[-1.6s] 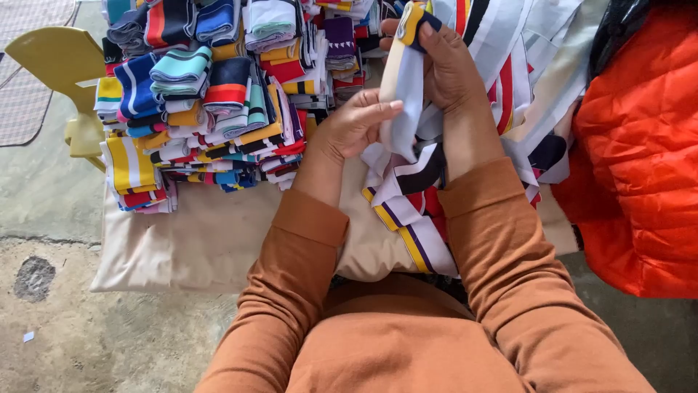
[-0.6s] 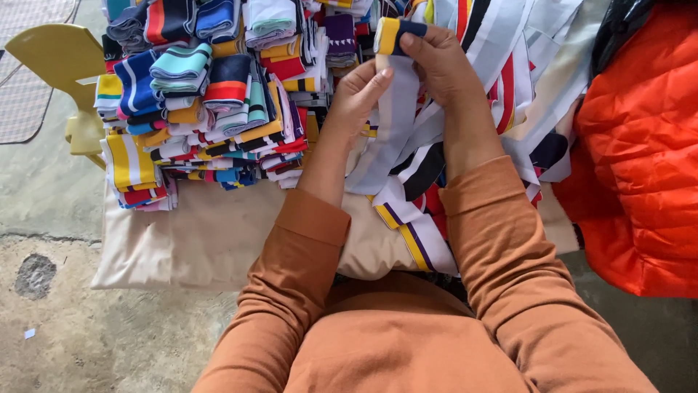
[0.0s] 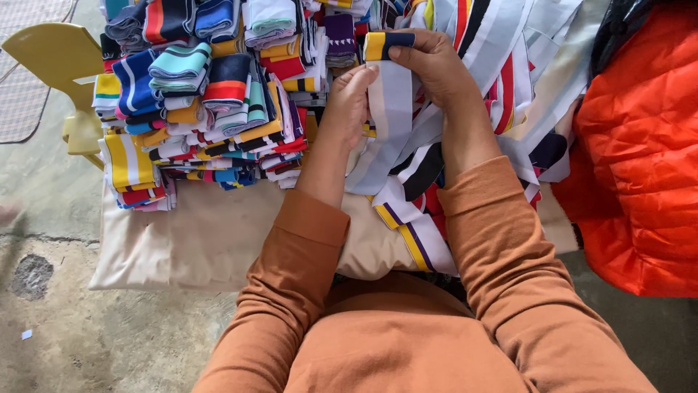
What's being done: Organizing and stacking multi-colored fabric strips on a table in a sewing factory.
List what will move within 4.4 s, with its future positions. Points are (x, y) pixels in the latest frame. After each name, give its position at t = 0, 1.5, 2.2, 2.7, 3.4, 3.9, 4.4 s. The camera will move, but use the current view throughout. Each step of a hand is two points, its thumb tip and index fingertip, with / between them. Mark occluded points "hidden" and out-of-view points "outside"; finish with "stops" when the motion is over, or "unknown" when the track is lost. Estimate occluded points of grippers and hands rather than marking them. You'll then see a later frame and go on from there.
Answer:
left hand: (373, 68)/(384, 67) (390, 78)/(391, 69) (357, 55)/(377, 59) (370, 66)/(374, 63) (385, 72)/(386, 63) (374, 65)/(387, 68) (370, 66)/(380, 71)
right hand: (390, 50)/(381, 39) (391, 44)/(388, 46) (389, 50)/(381, 41) (406, 44)/(377, 31) (390, 47)/(384, 47) (387, 47)/(383, 46) (386, 59)/(378, 45)

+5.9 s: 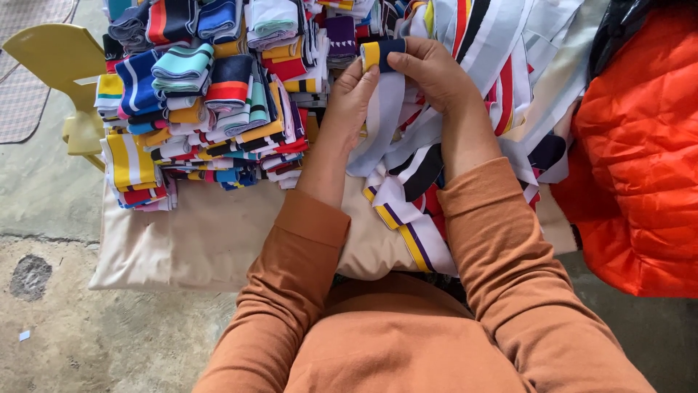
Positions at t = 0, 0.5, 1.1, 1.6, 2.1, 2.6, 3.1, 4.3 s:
left hand: (376, 67)/(378, 51) (380, 71)/(388, 66) (380, 70)/(390, 70) (366, 60)/(375, 63) (376, 67)/(379, 61) (387, 78)/(390, 69) (368, 62)/(382, 70) (383, 74)/(386, 61)
right hand: (387, 58)/(377, 53) (391, 47)/(383, 41) (385, 55)/(379, 49) (397, 62)/(374, 45) (404, 36)/(386, 48) (389, 51)/(390, 53) (387, 53)/(385, 47) (387, 57)/(380, 55)

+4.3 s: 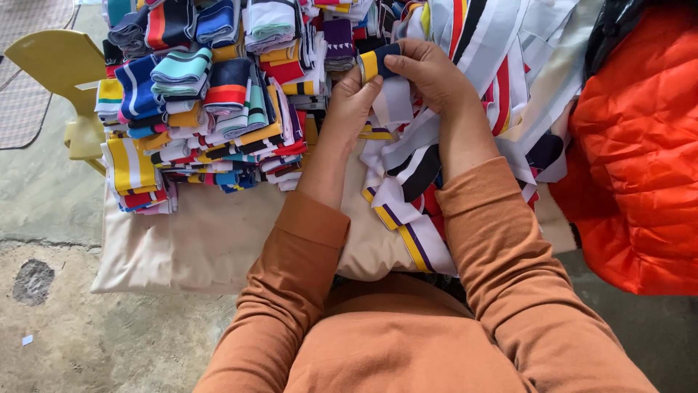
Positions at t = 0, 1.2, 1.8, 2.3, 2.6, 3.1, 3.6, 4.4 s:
left hand: (380, 75)/(383, 63) (373, 76)/(376, 70) (377, 72)/(376, 65) (386, 85)/(390, 79) (378, 87)/(381, 78) (361, 76)/(373, 72) (369, 68)/(372, 65) (382, 84)/(386, 72)
right hand: (384, 59)/(377, 56) (383, 66)/(373, 51) (400, 37)/(378, 43) (390, 52)/(384, 46) (390, 59)/(382, 44) (392, 70)/(380, 52) (400, 61)/(376, 33) (389, 53)/(386, 52)

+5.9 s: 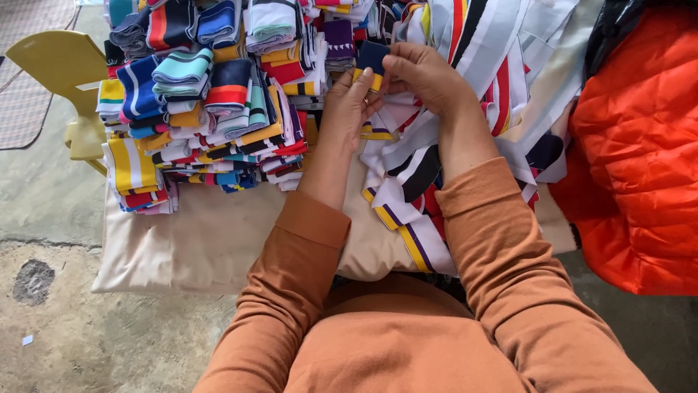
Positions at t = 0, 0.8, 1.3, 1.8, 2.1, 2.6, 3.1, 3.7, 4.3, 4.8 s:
navy and yellow fabric strip: (372, 64) (373, 66) (368, 36) (340, 36) (335, 32) stops
left hand: (371, 69)/(373, 64) (371, 75)/(375, 68) (361, 76)/(365, 64) (370, 82)/(372, 69) (358, 85)/(367, 72) (361, 78)/(365, 67) (356, 81)/(359, 59) (353, 71)/(363, 82) (350, 65)/(365, 70) (356, 72)/(375, 68)
right hand: (380, 61)/(380, 69) (375, 72)/(369, 65) (374, 35)/(370, 34) (344, 28)/(353, 37) (340, 29)/(350, 34) (355, 40)/(355, 24) (344, 48)/(344, 27) (343, 53)/(332, 33) (341, 60)/(328, 34) (376, 29)/(372, 17)

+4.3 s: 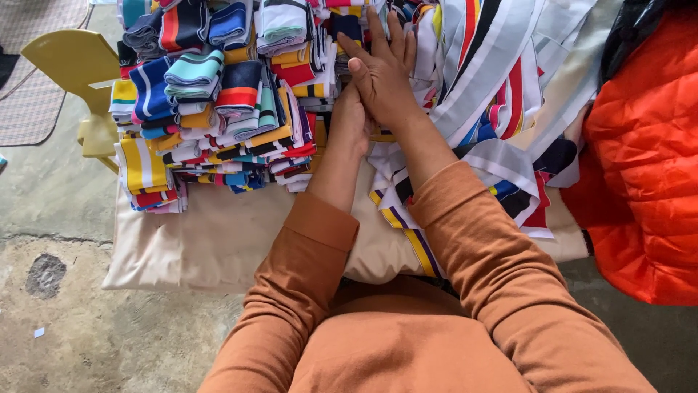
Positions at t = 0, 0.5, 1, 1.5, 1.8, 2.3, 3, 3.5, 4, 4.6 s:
white and pale grey fabric strip: (482, 74) (482, 74) (482, 74) (474, 95) (456, 98) (391, 125) (394, 91) (414, 89) (424, 87) (421, 83)
left hand: (360, 66)/(375, 72) (366, 74)/(385, 70) (367, 75)/(387, 69) (367, 75)/(389, 70) (372, 78)/(391, 70) (378, 80)/(384, 71) (401, 87)/(425, 90) (387, 86)/(390, 59) (399, 85)/(381, 37) (394, 85)/(375, 36)
right hand: (352, 62)/(338, 35) (387, 31)/(384, 18) (486, 10)/outside (514, 10)/(513, 7) outside/(461, 7) (382, 69)/(384, 91) (400, 50)/(385, 48) (428, 25)/(410, 28) (435, 23)/(415, 20) (424, 30)/(407, 25)

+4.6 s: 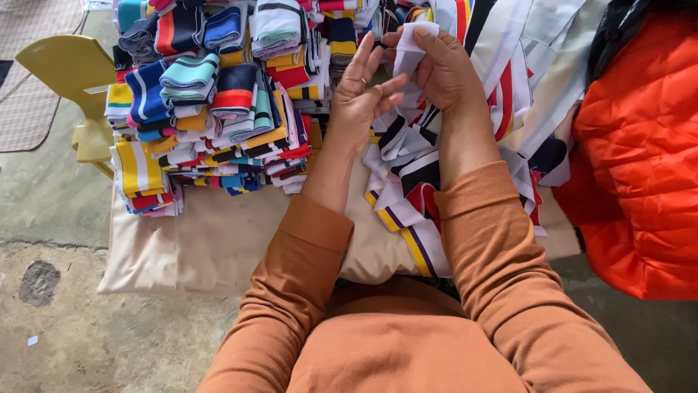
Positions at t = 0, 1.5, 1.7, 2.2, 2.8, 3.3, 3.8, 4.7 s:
white and pale grey fabric strip: (408, 74) (398, 115) (393, 123) stops
left hand: (388, 86)/(368, 38) (392, 82)/(395, 72) (391, 82)/(387, 56) (387, 82)/(397, 87) (377, 77)/(386, 88) (358, 67)/(375, 69) (367, 71)/(372, 62) (380, 80)/(391, 84)
right hand: (416, 32)/(400, 27) (407, 44)/(391, 38) (384, 68)/(372, 61) (387, 56)/(378, 55) (379, 73)/(370, 65) (376, 88)/(364, 76) (403, 44)/(380, 28) (388, 58)/(378, 56)

